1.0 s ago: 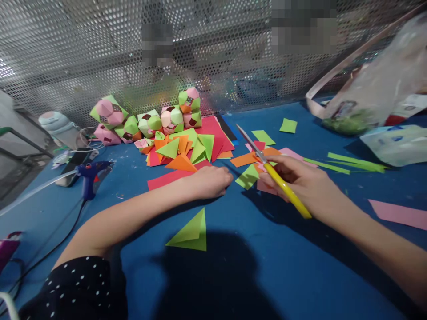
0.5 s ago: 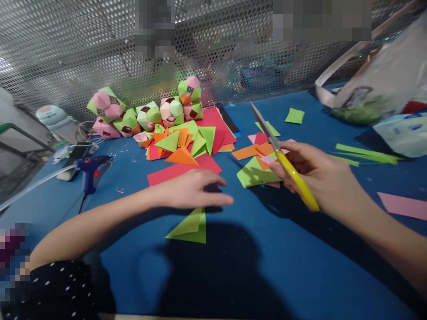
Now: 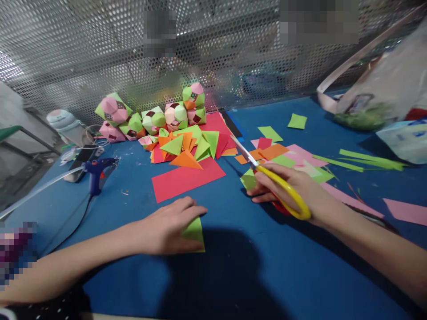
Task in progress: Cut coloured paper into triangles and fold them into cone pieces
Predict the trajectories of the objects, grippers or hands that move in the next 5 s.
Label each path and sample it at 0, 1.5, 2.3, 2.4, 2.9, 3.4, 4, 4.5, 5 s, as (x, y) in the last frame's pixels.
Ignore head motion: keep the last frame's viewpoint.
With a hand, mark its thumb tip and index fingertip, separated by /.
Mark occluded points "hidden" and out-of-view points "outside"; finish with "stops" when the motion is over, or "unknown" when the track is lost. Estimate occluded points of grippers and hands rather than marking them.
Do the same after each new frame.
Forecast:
scissors with yellow and red handles: (268, 177) (268, 167) (266, 175) (266, 175) (276, 178) stops
folded green paper triangle: (195, 235) (196, 145) (196, 145) (196, 145) (196, 145) (196, 145) (196, 145) hidden hidden
red paper strip: (187, 180) (187, 180) (193, 177) (192, 179) (189, 180) (181, 181) (181, 177) (213, 204) (212, 226)
left hand: (198, 243)/(210, 214) (181, 189)/(174, 180) (178, 191)/(175, 179) (176, 191)/(175, 178) (171, 180)/(174, 176) (182, 194)/(176, 179) (189, 193)/(177, 179) (195, 212)/(194, 214) (205, 227)/(203, 210)
right hand: (254, 173)/(254, 170) (252, 170)/(252, 162) (269, 179)/(270, 172) (268, 179)/(270, 173) (240, 175)/(233, 168) (208, 167)/(208, 162) (210, 157)/(207, 158) (208, 171)/(205, 168) (199, 191)/(190, 177)

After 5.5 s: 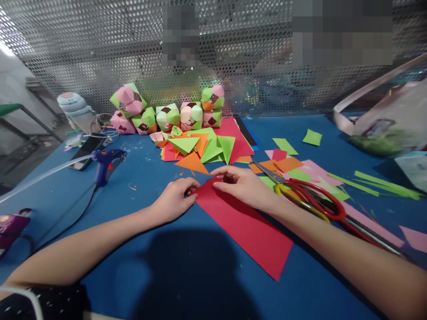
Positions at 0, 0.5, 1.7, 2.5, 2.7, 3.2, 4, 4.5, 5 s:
red paper strip: (246, 227) (242, 244) (241, 253) (242, 255) (242, 255) (242, 256) (242, 272) (246, 281) (247, 280)
left hand: (194, 194)/(200, 192) (190, 190)/(195, 194) (189, 194)/(194, 197) (187, 194)/(195, 197) (187, 195)/(195, 198) (187, 194)/(195, 197) (197, 200)/(207, 205) (199, 212)/(198, 212) (201, 212)/(197, 215)
right hand: (215, 184)/(211, 179) (217, 196)/(209, 198) (216, 218)/(206, 215) (214, 222)/(202, 220) (214, 223)/(203, 221) (213, 223)/(203, 222) (207, 260)/(208, 225) (212, 269)/(206, 222) (208, 265)/(206, 221)

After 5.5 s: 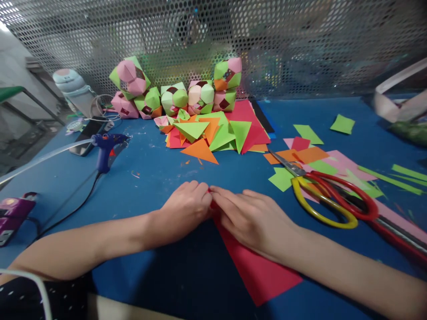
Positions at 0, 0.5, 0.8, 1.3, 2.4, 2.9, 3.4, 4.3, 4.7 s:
scissors with yellow and red handles: (310, 182) (310, 182) (310, 182) (310, 182) (319, 183) (335, 178) (332, 218) (316, 224) (309, 223)
red paper strip: (254, 258) (249, 250) (246, 259) (252, 253) (242, 197) (237, 179) (234, 129) (250, 141) (252, 142)
left hand: (213, 207)/(206, 204) (214, 209)/(215, 195) (216, 208)/(212, 196) (217, 206)/(215, 189) (206, 189)/(221, 180) (210, 180)/(213, 172) (207, 166)/(206, 144) (216, 180)/(215, 160) (217, 182)/(219, 162)
right hand: (223, 208)/(214, 199) (268, 216)/(251, 203) (241, 215)/(225, 198) (229, 199)/(221, 196) (321, 186)/(321, 188) (324, 178)/(322, 162) (299, 215)/(286, 217) (288, 222)/(266, 216) (279, 221)/(259, 208)

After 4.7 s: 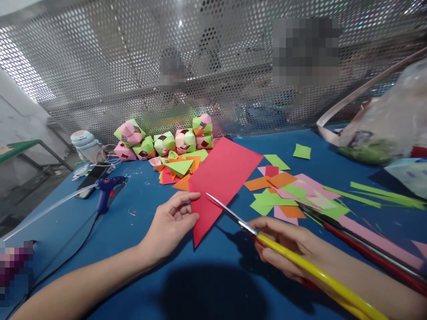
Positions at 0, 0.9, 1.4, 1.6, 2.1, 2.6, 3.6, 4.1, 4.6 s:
scissors with yellow and red handles: (276, 247) (275, 246) (272, 248) (270, 248) (268, 253) (265, 255) (273, 242) (272, 226) (276, 223)
red paper strip: (221, 180) (221, 179) (222, 184) (214, 188) (216, 192) (215, 197) (203, 212) (207, 217) (219, 216)
folded red paper triangle: hidden hidden hidden (210, 227) (214, 234) (218, 241) (210, 265) stops
left hand: (200, 214)/(200, 197) (201, 215)/(200, 196) (206, 221)/(204, 201) (208, 223)/(205, 204) (214, 231)/(210, 208) (218, 238)/(216, 215) (193, 217)/(192, 191) (196, 209)/(196, 208) (206, 214)/(195, 190)
right hand: (253, 247)/(242, 237) (252, 246)/(248, 244) (249, 248)/(243, 237) (248, 251)/(242, 241) (245, 254)/(239, 242) (246, 257)/(236, 240) (249, 236)/(247, 223) (272, 225)/(265, 211) (251, 217)/(243, 209)

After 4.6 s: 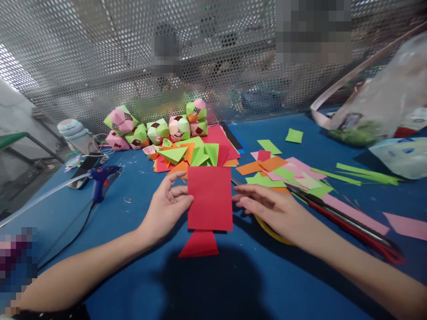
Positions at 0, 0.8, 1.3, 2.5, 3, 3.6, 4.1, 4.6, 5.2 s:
red paper strip: (209, 198) (253, 221) (245, 229) (232, 247) (229, 250) (228, 253) stops
folded red paper triangle: (200, 245) (205, 221) (170, 192) (167, 173) stops
left hand: (197, 197)/(187, 175) (218, 261)/(220, 254) (183, 208)/(188, 204) (201, 218)/(211, 208) (197, 225)/(201, 228) (194, 226)/(200, 231) (194, 227)/(200, 231) (194, 227)/(200, 231) (202, 228)/(203, 231)
right hand: (240, 198)/(233, 191) (252, 199)/(244, 198) (243, 208)/(237, 207) (221, 217)/(219, 221) (230, 235)/(221, 242) (228, 246)/(220, 250) (229, 251)/(223, 255) stops

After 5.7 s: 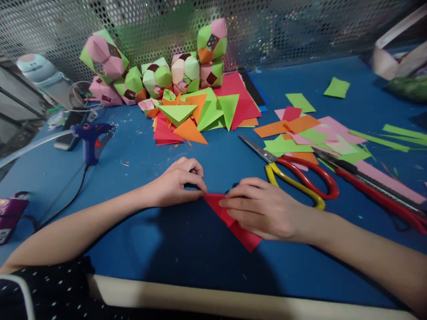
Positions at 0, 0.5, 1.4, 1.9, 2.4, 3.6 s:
red paper strip: (236, 220) (236, 219) (235, 220) (234, 220) (229, 214) (227, 212)
left hand: (203, 192)/(206, 196) (203, 192)/(205, 196) (203, 192)/(206, 195) (203, 192)/(205, 195) (202, 190)/(205, 195) (229, 249)/(216, 202)
right hand: (234, 218)/(227, 218) (236, 222)/(226, 221) (236, 220)/(227, 220) (235, 223)/(229, 225) (241, 237)/(234, 234) (231, 226)/(218, 214)

